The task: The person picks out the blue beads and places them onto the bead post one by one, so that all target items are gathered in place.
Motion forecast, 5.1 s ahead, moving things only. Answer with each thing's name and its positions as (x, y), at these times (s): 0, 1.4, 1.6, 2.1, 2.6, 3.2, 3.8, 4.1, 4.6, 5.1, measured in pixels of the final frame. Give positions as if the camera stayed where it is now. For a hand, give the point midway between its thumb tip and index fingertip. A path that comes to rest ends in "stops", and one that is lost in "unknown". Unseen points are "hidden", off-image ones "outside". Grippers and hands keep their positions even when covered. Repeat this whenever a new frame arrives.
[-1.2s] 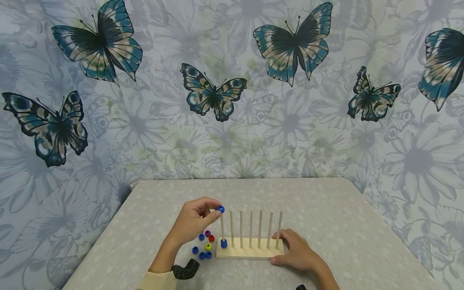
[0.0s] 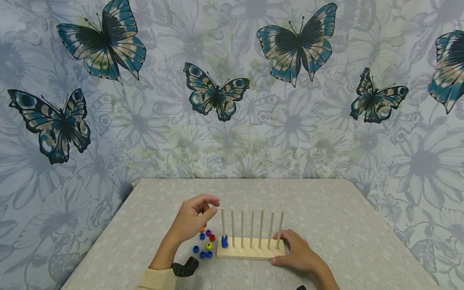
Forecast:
left hand: (212, 206) (184, 212) (185, 214) (190, 226) (192, 234) (192, 243) (191, 250) stops

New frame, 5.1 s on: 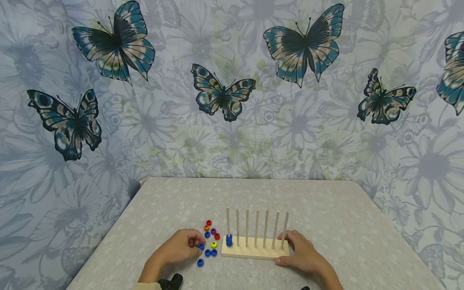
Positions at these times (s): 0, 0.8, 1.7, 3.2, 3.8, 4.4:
blue bead: (202, 246) (201, 243) (201, 236) (197, 206) (206, 201) (214, 197)
left hand: (198, 248) (198, 244) (198, 237) (195, 205) (204, 200) (212, 197)

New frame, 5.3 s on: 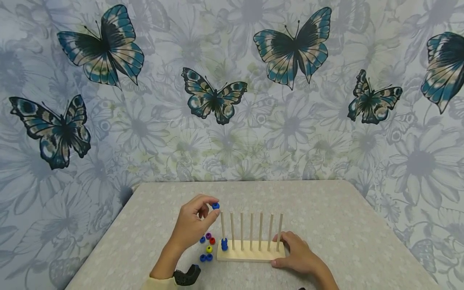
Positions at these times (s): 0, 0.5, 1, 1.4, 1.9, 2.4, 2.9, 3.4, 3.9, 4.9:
blue bead: (215, 206) (220, 209) (222, 211) (222, 211) (221, 213) (221, 214) (224, 239) stops
left hand: (214, 207) (218, 209) (220, 211) (219, 212) (220, 214) (219, 215) (217, 213) (211, 210) (204, 215) (196, 227)

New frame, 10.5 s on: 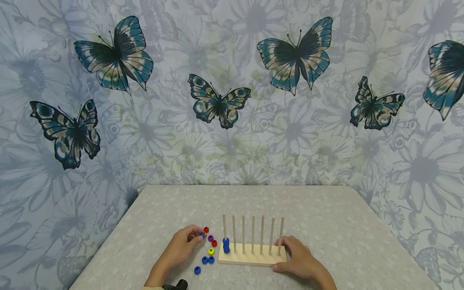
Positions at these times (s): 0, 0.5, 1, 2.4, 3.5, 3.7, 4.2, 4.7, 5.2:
blue bead: (202, 235) (202, 230) (204, 226) (206, 215) (205, 200) (206, 200) (214, 205) (219, 208) (222, 211)
left hand: (198, 235) (197, 229) (200, 226) (202, 216) (202, 202) (204, 202) (211, 206) (216, 209) (218, 211)

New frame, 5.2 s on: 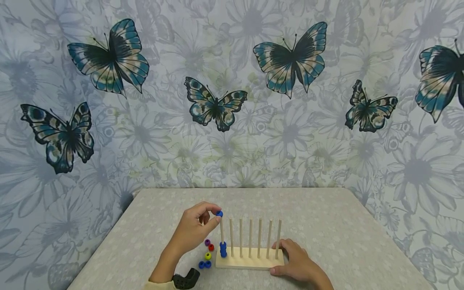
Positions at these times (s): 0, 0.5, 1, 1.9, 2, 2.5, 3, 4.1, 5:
blue bead: (220, 214) (221, 215) (222, 218) (222, 217) (224, 240) stops
left hand: (215, 215) (217, 217) (217, 219) (217, 219) (217, 218) (215, 217) (212, 215) (196, 229) (190, 237)

